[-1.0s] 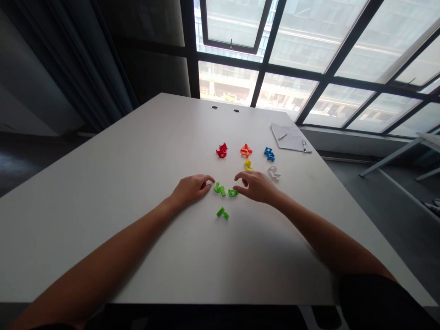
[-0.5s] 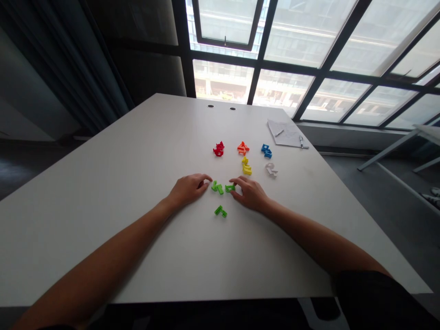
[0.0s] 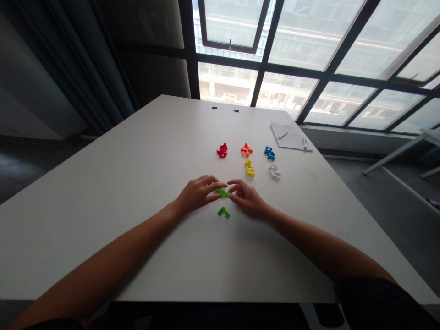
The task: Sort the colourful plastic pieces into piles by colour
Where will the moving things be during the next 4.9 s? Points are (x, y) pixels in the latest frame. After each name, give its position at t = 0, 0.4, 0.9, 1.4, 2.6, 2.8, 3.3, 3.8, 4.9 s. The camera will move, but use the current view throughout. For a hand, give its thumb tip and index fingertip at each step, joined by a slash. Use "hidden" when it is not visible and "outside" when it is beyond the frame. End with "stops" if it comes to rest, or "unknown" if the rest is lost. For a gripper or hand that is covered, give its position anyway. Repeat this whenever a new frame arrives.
green plastic piece: (223, 192) (224, 193) (220, 167) (221, 166) (221, 166) (221, 166) (221, 166) (221, 166) hidden
green plastic piece: (218, 187) (218, 187) (218, 187) (218, 187) (217, 172) (218, 171) (218, 171) (218, 171) hidden
small green plastic piece: (223, 191) (223, 191) (223, 191) (223, 191) (223, 191) (223, 191) (225, 171) (224, 172) hidden
angled green plastic piece: (223, 213) (223, 213) (223, 213) (223, 213) (223, 213) (223, 213) (223, 213) (223, 213) (227, 191)
left hand: (222, 194)/(225, 187) (223, 195)/(222, 188) (219, 169)/(217, 165) (216, 171)/(218, 169) (215, 176)/(213, 173) (215, 177)/(213, 175) (213, 178)/(214, 174) (215, 180)/(217, 178) (228, 195)/(229, 188)
right hand: (228, 197)/(227, 185) (228, 193)/(228, 188) (231, 192)/(232, 193) (233, 191)/(232, 192) (229, 197)/(224, 184) (226, 196)/(220, 182) (225, 176)/(225, 169) (231, 180)/(228, 172) (232, 193)/(230, 184)

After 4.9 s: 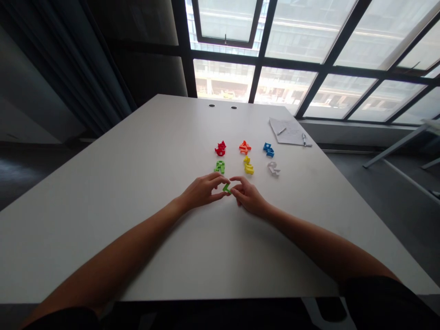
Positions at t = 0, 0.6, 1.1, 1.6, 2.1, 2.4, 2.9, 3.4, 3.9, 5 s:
angled green plastic piece: (226, 189) (222, 162) (220, 164) hidden hidden hidden hidden hidden hidden hidden
left hand: (227, 193)/(228, 186) (221, 166)/(218, 160) (221, 170)/(217, 160) (224, 205)/(215, 209) (221, 196)/(215, 201) (229, 214)/(231, 191) (228, 223)/(226, 188) (229, 222)/(228, 188) (229, 218)/(228, 190) (290, 249)/(286, 221)
right hand: (231, 191)/(229, 182) (229, 193)/(226, 186) (229, 194)/(225, 188) (231, 190)/(242, 199) (241, 197)/(243, 194) (236, 218)/(237, 186) (232, 226)/(233, 191) (232, 222)/(232, 192) (234, 214)/(231, 195) (211, 276)/(199, 240)

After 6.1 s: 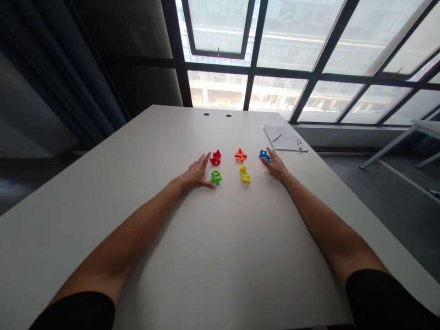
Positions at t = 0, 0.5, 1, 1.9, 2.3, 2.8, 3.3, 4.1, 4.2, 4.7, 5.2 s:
pile of colourful plastic pieces: (241, 167) (236, 165) (233, 176) (237, 185) (229, 174) (231, 180) (235, 181) (233, 191) (233, 190) (226, 184) (221, 182)
blue plastic piece: hidden hidden hidden hidden hidden hidden hidden (205, 219) (205, 219) (205, 219) (208, 233)
left hand: (215, 189)/(210, 153) (232, 177)/(236, 149) (235, 156)/(234, 146) (237, 197)/(239, 179) (229, 177)/(230, 162) (228, 180)/(226, 162) (234, 188)/(232, 176) (230, 183)/(233, 174) (228, 180)/(232, 175) (215, 179)/(221, 173) (218, 236)/(227, 214)
right hand: (261, 159)/(267, 148) (239, 159)/(238, 151) (247, 152)/(242, 150) (237, 200)/(236, 174) (231, 178)/(231, 160) (245, 168)/(243, 159) (232, 167)/(228, 160) (240, 180)/(235, 171) (243, 203)/(239, 177) (235, 187)/(233, 173) (238, 181)/(241, 164)

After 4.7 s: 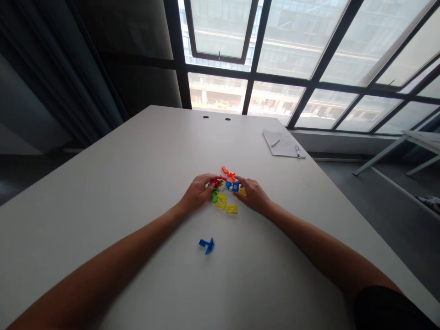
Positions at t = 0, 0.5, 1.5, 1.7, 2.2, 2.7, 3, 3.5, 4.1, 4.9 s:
blue plastic piece: (207, 246) (207, 247) hidden hidden hidden hidden hidden hidden (204, 198) (204, 198)
left hand: (214, 185)/(220, 179) (216, 245)/(226, 222) (231, 212)/(227, 172) (232, 209)/(225, 170) (222, 203)/(220, 169) (231, 204)/(231, 172) (253, 210)/(249, 178) (257, 195)/(251, 175) (267, 224)/(260, 189) (251, 207)/(250, 190)
right hand: (234, 193)/(232, 179) (237, 188)/(241, 169) (223, 174)/(224, 163) (223, 176)/(217, 174) (237, 206)/(240, 174) (237, 205)/(241, 171) (259, 175)/(258, 168) (258, 175)/(256, 169) (264, 172)/(263, 170) (260, 173)/(258, 171)

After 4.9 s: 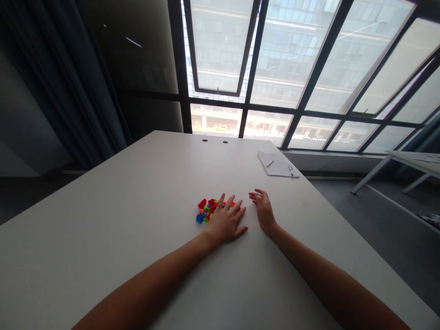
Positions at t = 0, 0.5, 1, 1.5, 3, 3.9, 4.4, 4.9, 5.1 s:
pile of colourful plastic pieces: (215, 212) (214, 210) (209, 211) (195, 208) (151, 201) (155, 201) stops
blue plastic piece: (199, 218) (196, 217) (190, 217) (174, 216) (130, 210) stops
left hand: (249, 228)/(247, 210) (242, 218)/(241, 207) (235, 218)/(235, 208) (218, 216)/(219, 206) (198, 200)/(196, 187) (210, 216)/(214, 206) (228, 237)/(236, 232) (227, 235)/(234, 231) (223, 226)/(227, 223)
right hand: (256, 193)/(254, 191) (255, 194)/(251, 192) (252, 195)/(249, 193) (250, 196)/(248, 194) (246, 200)/(244, 197) (243, 203)/(241, 203) (242, 209)/(237, 210) (243, 207)/(236, 207) (241, 208)/(241, 214)

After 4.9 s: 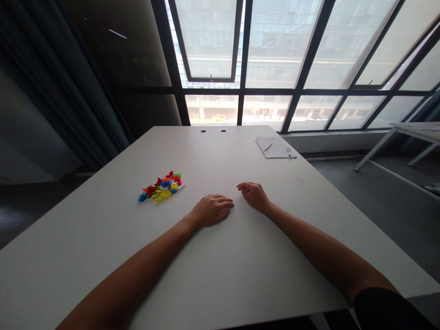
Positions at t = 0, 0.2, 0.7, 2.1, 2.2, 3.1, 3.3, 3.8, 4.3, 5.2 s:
pile of colourful plastic pieces: (162, 188) (162, 188) (162, 188) (162, 188) (162, 188) (162, 188) (162, 188) (162, 188) (167, 186) (222, 213)
left hand: (229, 211)/(235, 208) (225, 204)/(228, 203) (224, 205)/(224, 186) unknown
right hand: (242, 188)/(236, 188) (240, 188)/(240, 194) (237, 207)/(236, 182) (231, 218)/(233, 194) (232, 218)/(233, 193) (233, 209)/(233, 194) (240, 196)/(236, 195) (241, 196)/(237, 196) (242, 196)/(238, 196) (245, 190)/(241, 192)

